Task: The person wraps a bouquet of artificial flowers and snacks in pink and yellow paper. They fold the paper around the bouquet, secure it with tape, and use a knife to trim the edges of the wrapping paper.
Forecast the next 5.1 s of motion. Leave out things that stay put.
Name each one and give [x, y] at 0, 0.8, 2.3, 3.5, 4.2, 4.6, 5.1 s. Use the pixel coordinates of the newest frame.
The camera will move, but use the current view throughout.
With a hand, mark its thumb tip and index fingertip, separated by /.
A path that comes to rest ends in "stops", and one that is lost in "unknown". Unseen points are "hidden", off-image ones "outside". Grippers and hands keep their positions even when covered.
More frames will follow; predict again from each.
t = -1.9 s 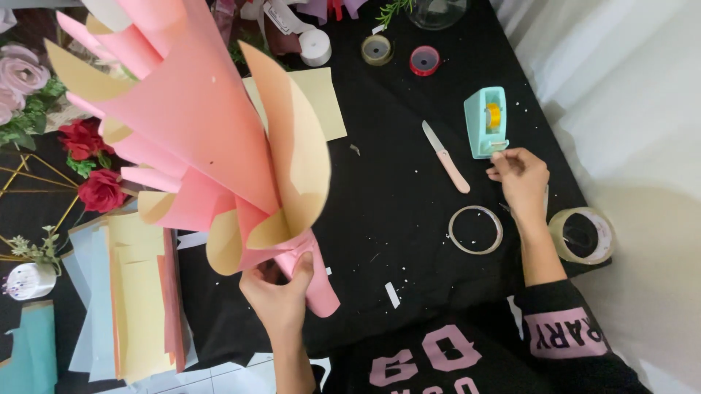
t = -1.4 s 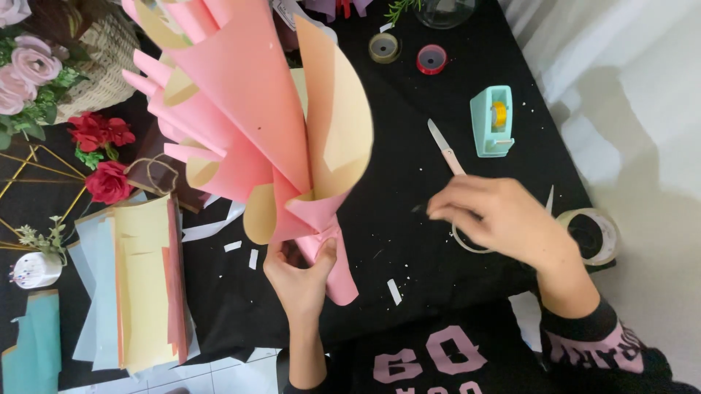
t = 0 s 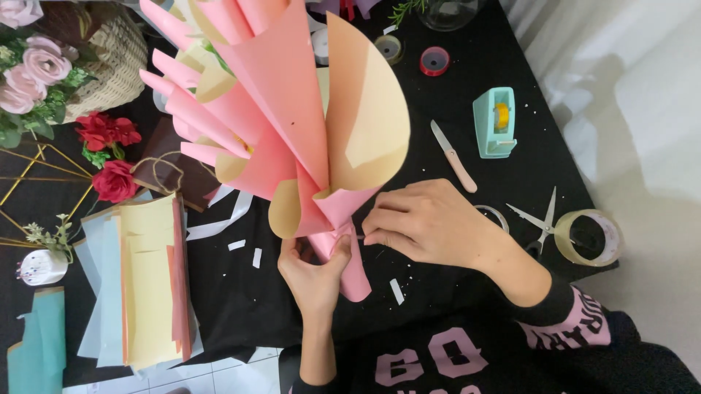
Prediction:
pink paper-wrapped bouquet of flowers and snacks: [285, 137] [313, 140] [423, 288] [436, 298] [456, 307] [457, 312] [458, 312]
strip of clear tape: hidden hidden hidden [451, 138] [296, 202] [315, 214] [318, 217]
left hand: [356, 239]/[316, 216] [358, 241]/[323, 219] [270, 259]/[271, 244] [297, 247]/[297, 240] [316, 235]/[299, 235] [318, 231]/[301, 234] [318, 236]/[313, 230]
right hand: [362, 237]/[374, 233] [356, 229]/[368, 209] [510, 128]/[512, 132] [462, 140]/[461, 147] [327, 197]/[309, 205] [329, 211]/[257, 187] [331, 205]/[254, 186]

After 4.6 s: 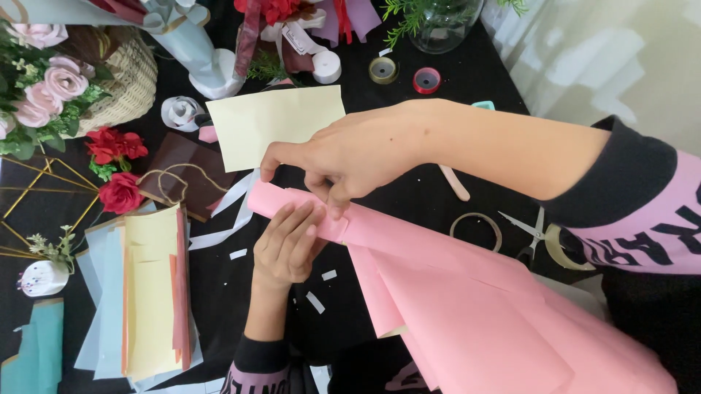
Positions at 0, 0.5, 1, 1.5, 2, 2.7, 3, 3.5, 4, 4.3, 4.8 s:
pink paper-wrapped bouquet of flowers and snacks: [460, 306] [461, 308] [468, 303] [472, 285] [344, 115] [371, 199] stops
left hand: [327, 230]/[312, 229] [326, 234]/[323, 227] [318, 224]/[324, 223] [334, 224]/[314, 211] [378, 206]/[323, 198] [406, 302]/[367, 259] [354, 264]/[352, 246] [354, 228]/[334, 195] [348, 236]/[324, 211] [341, 249]/[330, 226] [381, 279]/[372, 258]
right hand: [340, 204]/[273, 183] [342, 199]/[269, 184] [334, 210]/[286, 176] [397, 149]/[386, 132] [395, 225]/[397, 177] [413, 276]/[409, 243] [437, 242]/[448, 200] [410, 206]/[402, 171] [415, 208]/[411, 177] [436, 214]/[437, 181] [421, 264]/[415, 239]

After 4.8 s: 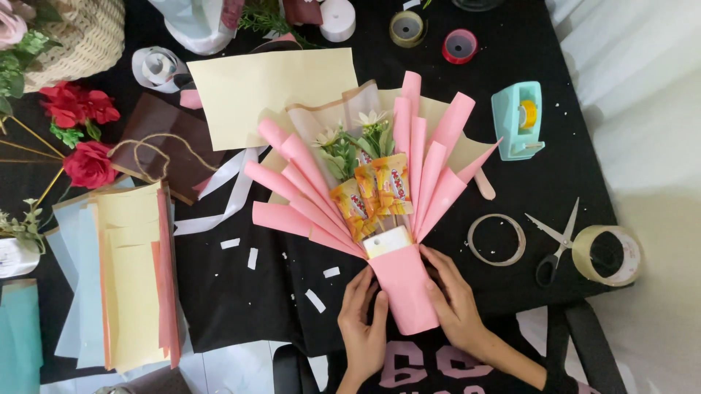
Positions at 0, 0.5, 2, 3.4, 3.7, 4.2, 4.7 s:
left hand: [381, 293]/[373, 266] [379, 290]/[360, 259] [354, 221]/[315, 191] [354, 183]/[319, 147] [335, 196]/[305, 163] [341, 198]/[312, 165] [338, 220]/[324, 177]
right hand: [428, 281]/[422, 248] [427, 282]/[419, 248] [404, 216]/[402, 174] [403, 170]/[399, 131] [406, 170]/[397, 138] [406, 171]/[397, 140] [447, 155]/[436, 116]

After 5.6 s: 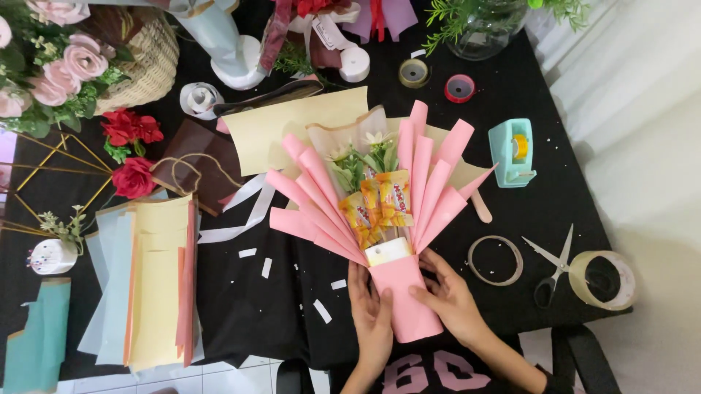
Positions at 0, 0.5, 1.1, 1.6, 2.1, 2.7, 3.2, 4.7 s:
pink paper-wrapped bouquet of flowers and snacks: [379, 210] [380, 198] [381, 210] [385, 208] [385, 207] [385, 201] [398, 166] [378, 221]
left hand: [388, 289]/[352, 258] [386, 293]/[336, 254] [369, 259]/[370, 238] [380, 249]/[374, 231] [376, 248]/[369, 237] [364, 255]/[367, 237] [406, 300]/[373, 248] [356, 247]/[360, 249]
right hand: [412, 291]/[421, 249] [414, 295]/[424, 251] [417, 288]/[428, 251] [419, 282]/[430, 246] [418, 281]/[430, 245] [422, 282]/[434, 243] [427, 278]/[444, 227] [407, 301]/[418, 263]

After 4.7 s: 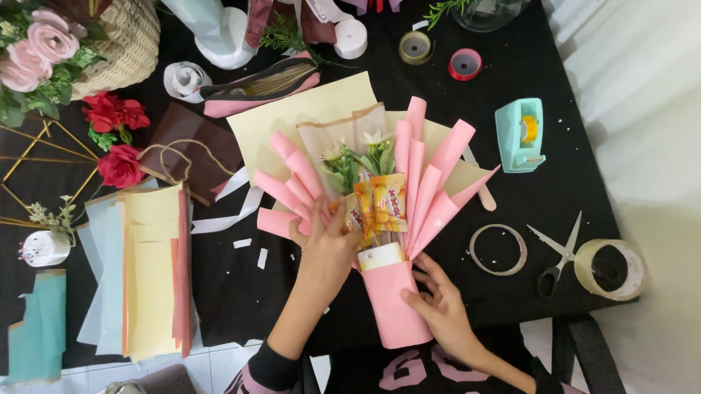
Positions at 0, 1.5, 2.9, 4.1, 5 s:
pink paper-wrapped bouquet of flowers and snacks: [376, 210] [394, 183] [401, 191] stops
small pale yellow paper sheet: hidden hidden hidden [143, 240] [143, 274]
stack of pink and yellow wrapping sheets: [156, 270] [156, 270] [156, 270] [183, 267] [170, 276]
left hand: [352, 240]/[357, 242] [414, 313]/[375, 258] [149, 280]/[108, 267] [192, 283]/[113, 267] [109, 280]/[105, 285]
right hand: [405, 293]/[417, 253] [426, 287]/[440, 239] [504, 270]/[523, 254] [458, 252]/[464, 250] [471, 249]/[475, 249]

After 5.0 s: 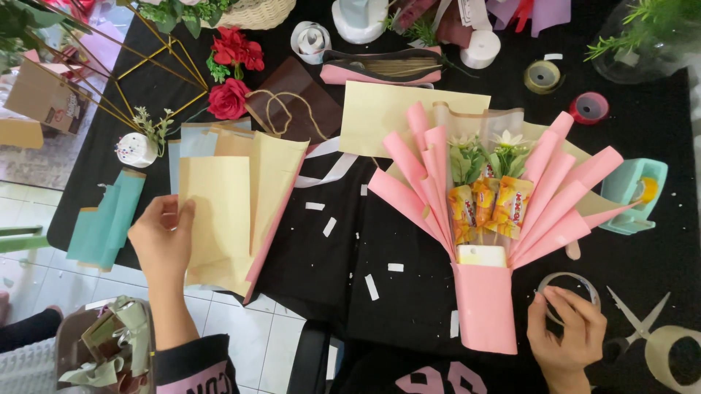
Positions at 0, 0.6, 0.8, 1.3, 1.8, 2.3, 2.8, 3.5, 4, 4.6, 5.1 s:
small pale yellow paper sheet: [217, 208] [249, 187] [368, 243] [226, 191] [224, 186] [224, 186] [210, 191] hidden hidden [281, 246] [269, 230]
stack of pink and yellow wrapping sheets: [268, 213] [268, 213] [268, 213] [268, 213] [260, 191] [253, 213] [256, 215] [297, 217] [317, 235] [331, 233] [348, 224]
left hand: [188, 202]/[182, 206] [237, 208]/[227, 192] [336, 252]/[339, 239] [222, 215]/[224, 211] [287, 214]/[283, 188] [214, 218]/[210, 196] [258, 230]/[208, 202] [281, 254]/[276, 231] [277, 266]/[288, 245] [286, 260]/[292, 242] [274, 257]/[274, 256]
right hand: [543, 292]/[550, 293] [515, 289]/[529, 282] [448, 323]/[464, 281] [452, 313]/[461, 285] [448, 306]/[447, 286] [452, 316]/[452, 296] [330, 333]/[325, 299] [314, 278]/[311, 253] [324, 278]/[328, 267] [354, 263]/[355, 247] [370, 254]/[369, 241]

